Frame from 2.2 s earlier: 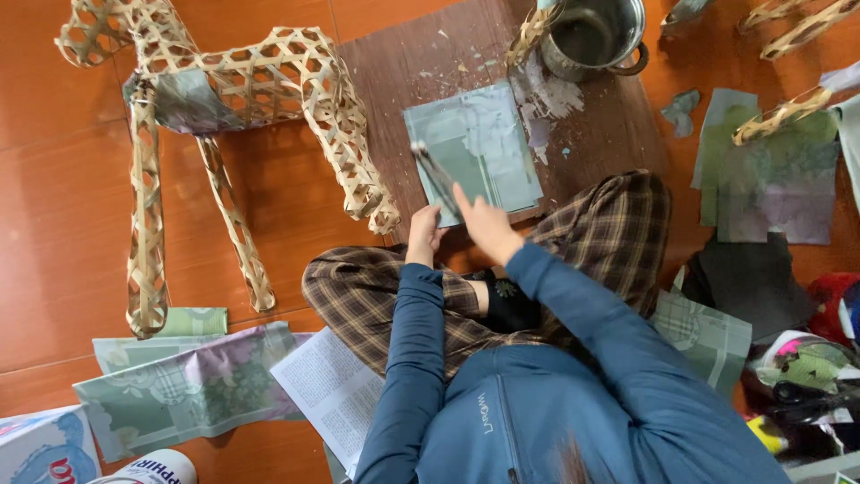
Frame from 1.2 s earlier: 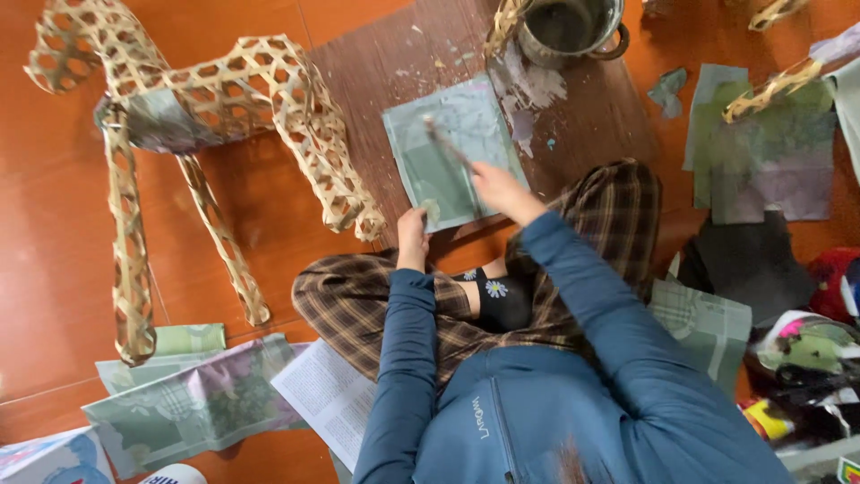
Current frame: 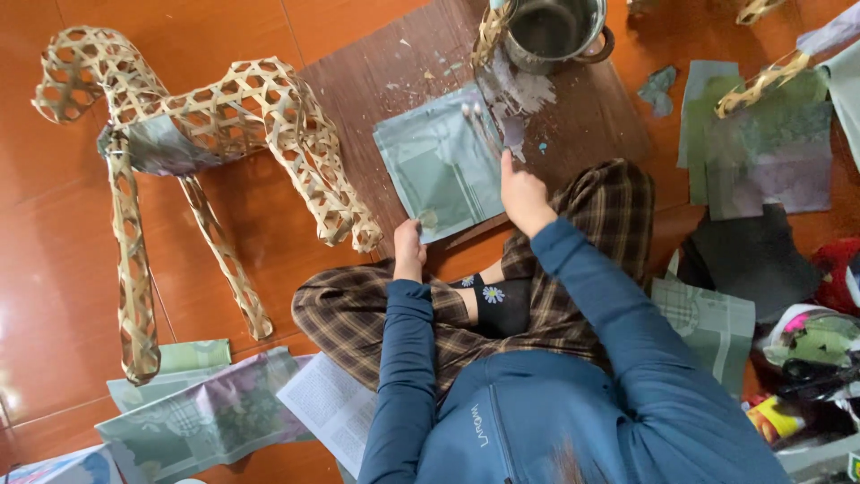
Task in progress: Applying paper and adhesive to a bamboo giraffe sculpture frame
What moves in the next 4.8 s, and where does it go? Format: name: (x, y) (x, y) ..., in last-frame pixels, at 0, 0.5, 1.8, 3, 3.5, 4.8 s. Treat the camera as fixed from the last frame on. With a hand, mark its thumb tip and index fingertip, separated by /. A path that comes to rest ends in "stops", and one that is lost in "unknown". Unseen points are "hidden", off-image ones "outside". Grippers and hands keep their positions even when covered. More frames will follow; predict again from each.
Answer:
woven bamboo animal frame: (204, 126) (204, 126) (204, 126) (204, 126) (204, 126) (201, 158)
long thin glue brush: (488, 138) (556, 63) (540, 69) stops
pale green patterned paper sheet: (441, 164) (441, 164) (393, 290) (348, 182) (329, 184) (346, 194)
left hand: (417, 215)/(419, 213) (429, 201)/(424, 200) (335, 247)/(323, 200) (320, 180)/(323, 183) (293, 180)/(284, 173) (346, 175)/(343, 164)
right hand: (514, 178)/(506, 149) (564, 79)/(550, 83) (391, 254)/(351, 287) (317, 97)/(315, 81) (317, 159)/(340, 106) (373, 208)/(377, 195)

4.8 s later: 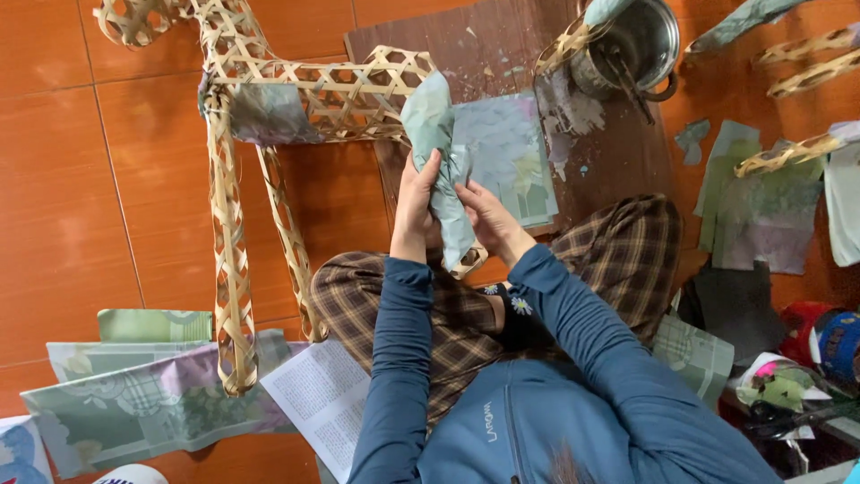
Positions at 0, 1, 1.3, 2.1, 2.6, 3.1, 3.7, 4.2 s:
woven bamboo animal frame: (312, 102) (319, 102) (319, 102) (230, 56) stops
long thin glue brush: (629, 89) (629, 89) (629, 89) (629, 89) (629, 89) (601, 63) (549, 188) (469, 182)
pale green patterned paper sheet: (441, 168) (440, 166) (441, 173) (348, 108) stops
pale green paper sheet with purple corner: (503, 161) (503, 161) (503, 161) (485, 153) (503, 154) (489, 142) stops
left hand: (436, 150)/(423, 139) (431, 145)/(441, 155) (422, 150)/(437, 154) (328, 124)/(286, 102) (458, 221)/(431, 207) (437, 213)/(408, 204) (454, 195)/(439, 180) (458, 188)/(450, 184)
right hand: (454, 188)/(450, 176) (445, 142)/(438, 144) (430, 118)/(425, 89) (462, 200)/(465, 166) (481, 175)/(487, 140) (597, 74)/(596, 78) (579, 204)/(567, 184) (497, 224)/(488, 196)

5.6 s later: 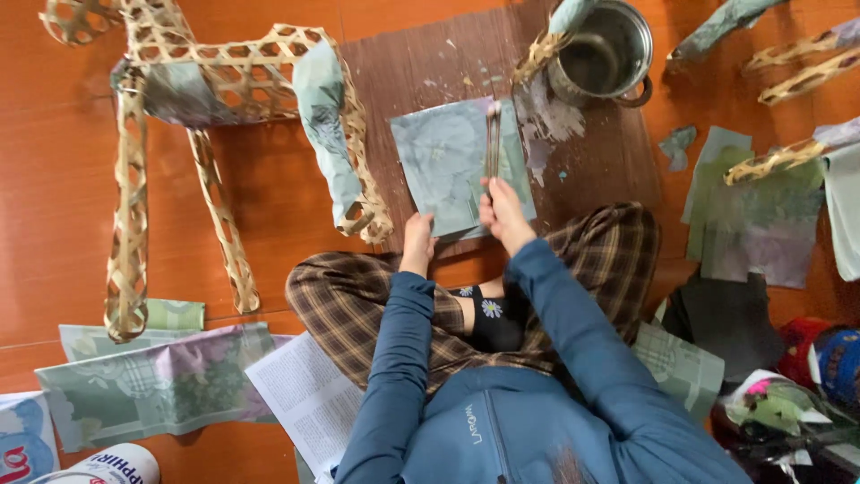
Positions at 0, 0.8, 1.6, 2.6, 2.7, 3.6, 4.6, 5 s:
woven bamboo animal frame: (219, 83) (219, 83) (219, 83) (244, 91) (238, 96) (274, 116) stops
long thin glue brush: (492, 145) (580, 97) (575, 115) stops
pale green patterned paper sheet: (328, 129) (328, 129) (328, 129) (355, 59) (368, 48) (376, 34) stops
pale green paper sheet with purple corner: (457, 165) (455, 184) (437, 201) (488, 317) (469, 344) (256, 285) (248, 221) (267, 222)
left hand: (433, 209)/(424, 208) (438, 210)/(434, 205) (442, 208)/(448, 214) (139, 113)/(159, 113) (216, 109)/(230, 95) (310, 258)/(294, 239) (288, 163)/(264, 142) (273, 159)/(257, 136)
right hand: (493, 180)/(483, 184) (600, 99)/(575, 95) (459, 220)/(441, 201) (512, 273)/(498, 263) (504, 289)/(487, 281) (268, 193)/(214, 184) (285, 226)/(263, 178) (312, 208)/(310, 176)

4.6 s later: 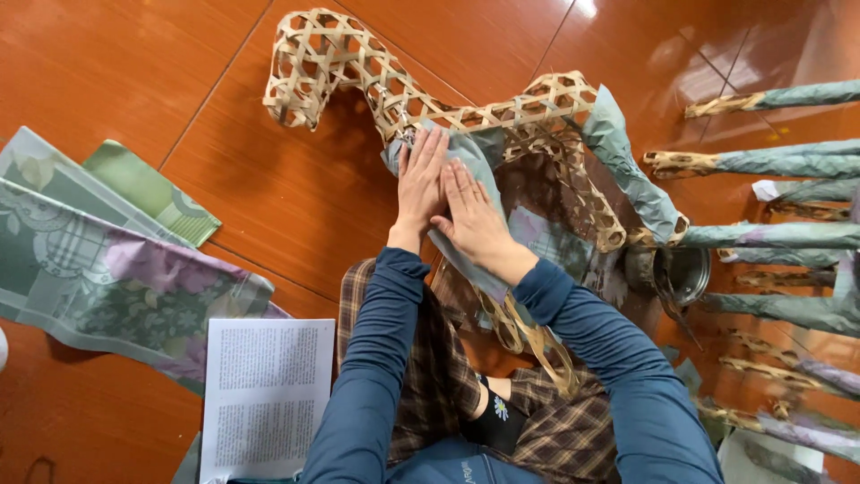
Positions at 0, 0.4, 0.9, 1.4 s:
left hand: (452, 161)/(450, 130) (451, 152)/(451, 122) (438, 170)/(421, 152) (454, 172)/(431, 154)
right hand: (429, 217)/(446, 166) (444, 212)/(450, 181) (448, 187)/(447, 192) (462, 185)/(465, 188)

